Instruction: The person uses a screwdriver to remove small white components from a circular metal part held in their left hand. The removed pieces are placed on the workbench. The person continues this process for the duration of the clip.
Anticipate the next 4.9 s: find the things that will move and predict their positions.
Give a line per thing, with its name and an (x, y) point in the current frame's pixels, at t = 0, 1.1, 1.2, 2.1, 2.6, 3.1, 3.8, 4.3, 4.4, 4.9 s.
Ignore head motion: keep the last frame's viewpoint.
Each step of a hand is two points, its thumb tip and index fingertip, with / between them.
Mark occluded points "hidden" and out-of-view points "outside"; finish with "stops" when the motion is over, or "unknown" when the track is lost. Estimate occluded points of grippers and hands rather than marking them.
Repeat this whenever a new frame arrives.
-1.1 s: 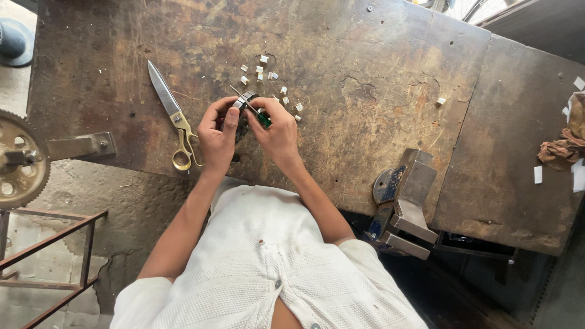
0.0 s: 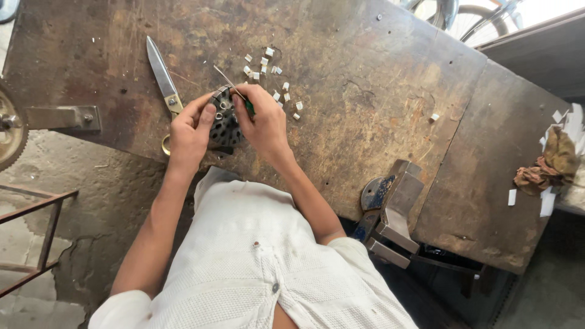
round slotted metal stator: (225, 121) (223, 98) (223, 93) (224, 96) (224, 86) (214, 81) (218, 86) (218, 84) (221, 87) (212, 88)
green-handled screwdriver: (239, 94) (262, 94) (261, 90) (254, 89) (253, 79) (243, 82) (240, 88) (234, 93) (236, 96) (218, 98)
left hand: (214, 107)/(214, 94) (226, 108)/(218, 78) (226, 104)/(220, 76) (225, 101)/(227, 74) (222, 92)/(226, 67) (211, 86)/(205, 64) (217, 91)/(212, 74) (200, 85)/(212, 80) (201, 86)/(213, 83) (195, 88)/(202, 77)
right hand: (236, 98)/(236, 90) (247, 95)/(253, 87) (247, 91)/(253, 84) (239, 87)/(248, 81) (239, 85)/(251, 81) (240, 82)/(236, 67) (233, 89)/(233, 79) (222, 92)/(228, 87) (222, 92)/(227, 88) (211, 96)/(209, 87)

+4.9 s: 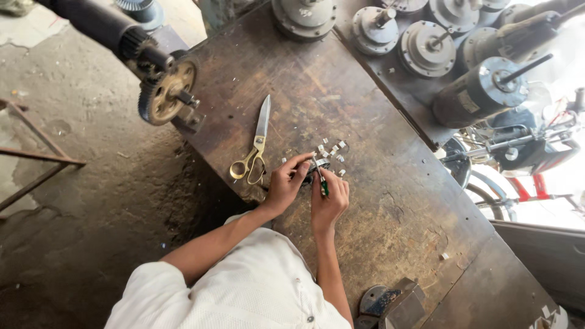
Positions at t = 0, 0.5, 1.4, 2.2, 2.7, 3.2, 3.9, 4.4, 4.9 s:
round slotted metal stator: (314, 169) (307, 174) (316, 183) (302, 167) (298, 169) (302, 171) (314, 170) stops
green-handled screwdriver: (322, 180) (318, 185) (334, 191) (338, 197) (340, 201) (314, 176) (347, 198) (358, 186) (358, 186)
left hand: (307, 164)/(311, 159) (303, 169)/(307, 162) (312, 178)/(317, 171) (283, 154)/(293, 147) (286, 160)/(286, 151) (298, 155)/(305, 147) (293, 153)/(299, 145) (299, 209)/(308, 200) (249, 234)/(253, 212)
right hand: (317, 175)/(322, 170) (309, 180)/(314, 174) (325, 186)/(331, 183) (387, 201)/(403, 189) (339, 197)/(341, 183) (318, 186)/(318, 172) (346, 196)/(352, 186) (368, 213)/(387, 192) (294, 207)/(284, 196)

